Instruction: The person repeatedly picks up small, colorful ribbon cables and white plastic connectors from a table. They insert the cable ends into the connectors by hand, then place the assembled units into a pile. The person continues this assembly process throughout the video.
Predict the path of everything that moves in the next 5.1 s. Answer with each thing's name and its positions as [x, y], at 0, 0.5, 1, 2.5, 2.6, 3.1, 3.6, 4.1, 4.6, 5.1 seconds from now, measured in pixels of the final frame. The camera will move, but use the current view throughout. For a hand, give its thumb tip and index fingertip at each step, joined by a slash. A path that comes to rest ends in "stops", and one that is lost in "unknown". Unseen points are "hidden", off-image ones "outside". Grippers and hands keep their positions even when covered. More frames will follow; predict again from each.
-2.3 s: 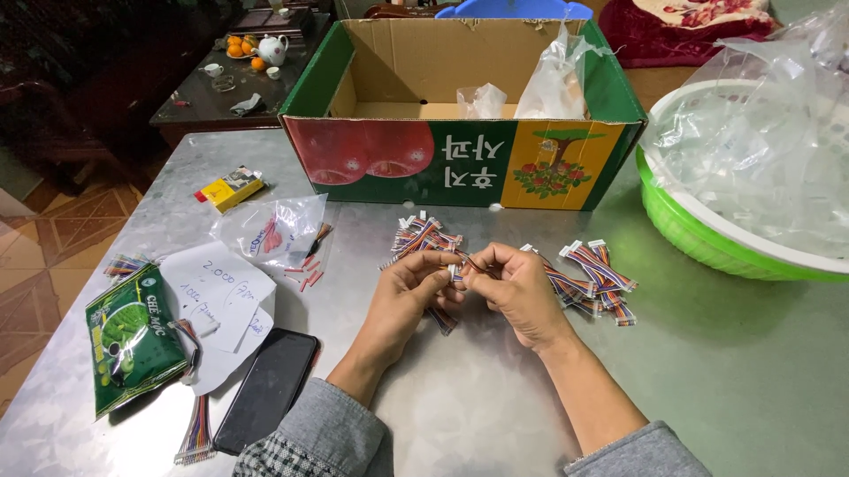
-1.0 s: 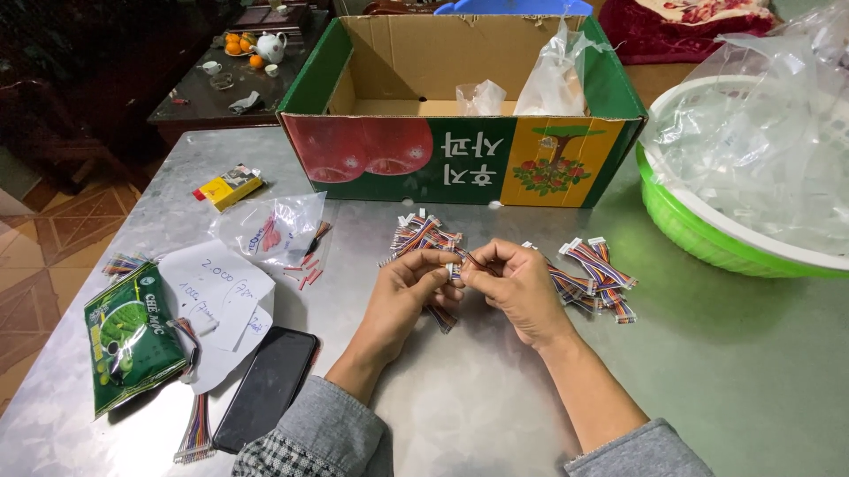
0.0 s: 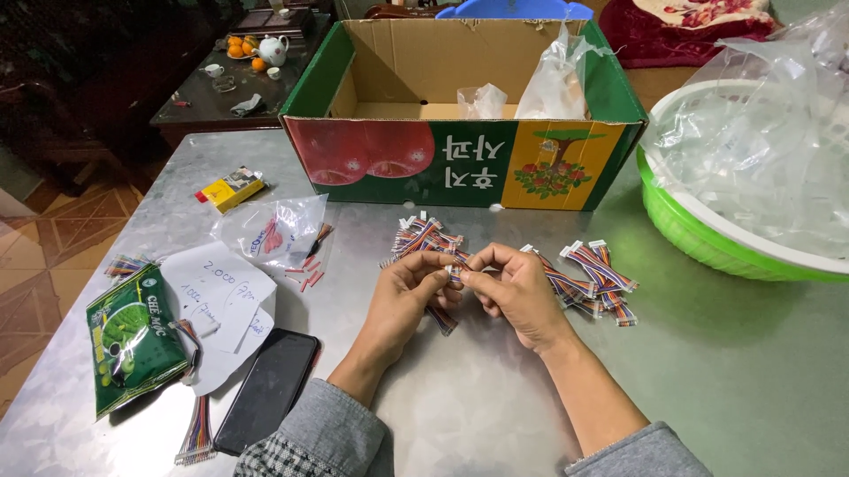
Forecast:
multicolored ribbon cable with white connectors: [464, 266] [464, 265] [469, 265] [463, 268] [463, 269] [464, 271] [463, 275] [463, 279] [463, 278] [484, 258]
left hand: [446, 275]/[456, 261] [455, 268]/[460, 263] [450, 276]/[462, 262] [454, 268]/[459, 263] [454, 270]/[460, 264] [452, 274]/[463, 263] [453, 273]/[462, 264] [453, 275]/[462, 264] [453, 274]/[463, 264] [423, 249]/[426, 237]
right hand: [460, 277]/[469, 278] [458, 277]/[470, 278] [465, 280]/[477, 280] [459, 275]/[468, 276] [459, 275]/[471, 277] [462, 281]/[474, 281] [463, 275]/[473, 278] [466, 285]/[474, 282] [466, 286]/[470, 280] [475, 259]/[484, 256]

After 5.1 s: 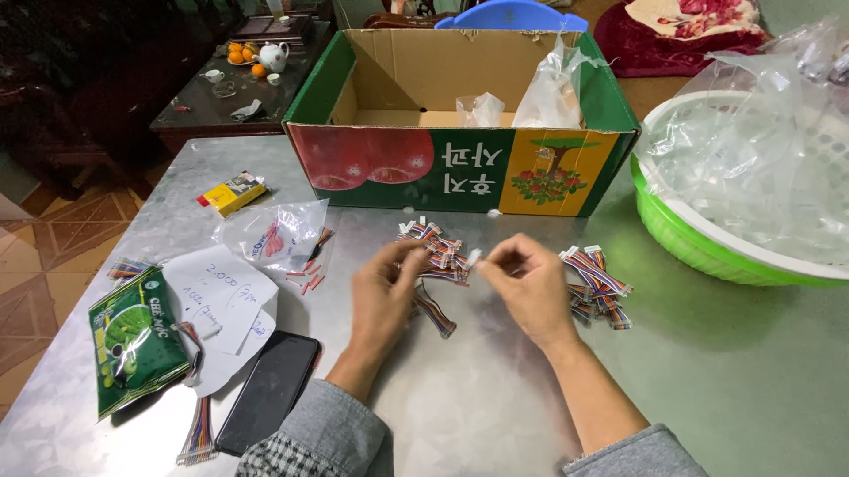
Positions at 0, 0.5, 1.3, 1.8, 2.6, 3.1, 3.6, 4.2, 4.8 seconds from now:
multicolored ribbon cable with white connectors: [483, 262] [545, 276] [545, 276] [545, 276] [545, 276] [545, 276] [545, 276] hidden hidden
multicolored ribbon cable with white connectors: hidden [446, 258] [446, 257] [484, 233] [483, 255] [469, 266] [478, 269] [450, 255] [489, 268]
left hand: [424, 253]/[426, 242] [413, 274]/[413, 261] [418, 288]/[420, 262] [408, 283]/[415, 263] [469, 295]/[455, 275] [445, 283]/[450, 293] [473, 294]/[472, 308] [449, 274]/[453, 283] [435, 301]/[435, 287]
right hand: [474, 264]/[483, 261] [444, 303]/[453, 298] [468, 264]/[463, 255] [497, 248]/[498, 241] [458, 264]/[463, 268] [456, 262]/[454, 267] [462, 265]/[466, 269] [515, 225]/[503, 243] [474, 250]/[480, 254]

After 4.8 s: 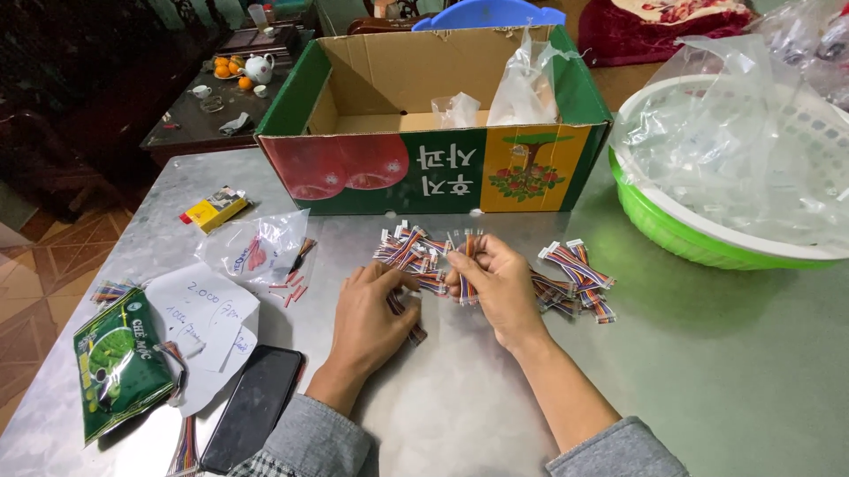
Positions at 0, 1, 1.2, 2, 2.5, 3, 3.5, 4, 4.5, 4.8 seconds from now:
multicolored ribbon cable with white connectors: [467, 269] [447, 264] [442, 266] [443, 270] [442, 275] [439, 271] [443, 270] stops
left hand: [415, 305]/[415, 291] [414, 268]/[423, 259] [415, 268]/[424, 253] [418, 273]/[428, 258] [419, 274]/[427, 259] [423, 273]/[428, 266] [429, 279]/[432, 266] [428, 285]/[432, 261] stops
right hand: [450, 252]/[457, 255] [428, 275]/[435, 274] [427, 282]/[433, 278] [429, 288]/[435, 281] [421, 291]/[430, 285] [429, 284]/[431, 283] [432, 279]/[440, 275] [438, 288]/[441, 279] stops

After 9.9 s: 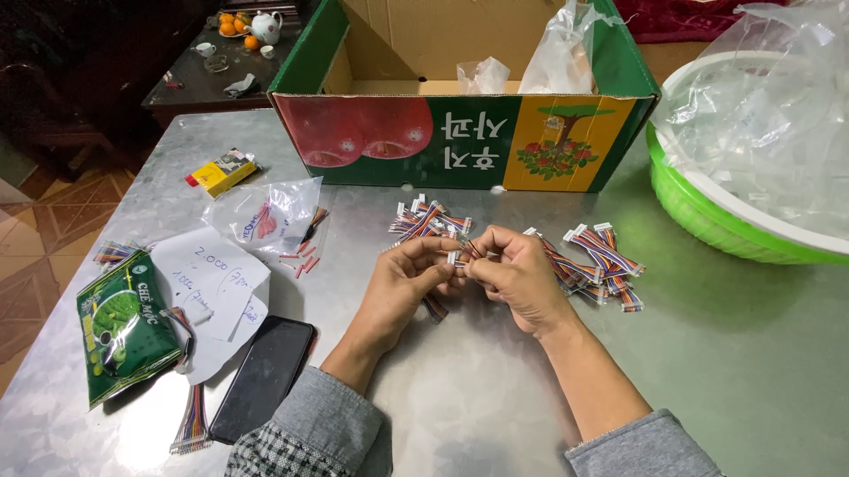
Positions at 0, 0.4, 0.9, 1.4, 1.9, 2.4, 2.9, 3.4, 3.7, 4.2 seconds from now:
right hand: [467, 272]/[475, 268] [464, 272]/[473, 269] [460, 266]/[467, 262] [459, 266]/[467, 262] [466, 268]/[467, 261] [461, 267]/[467, 264] [450, 269]/[462, 262] [453, 264]/[465, 262] [461, 266]/[469, 260] [461, 271]/[472, 266]

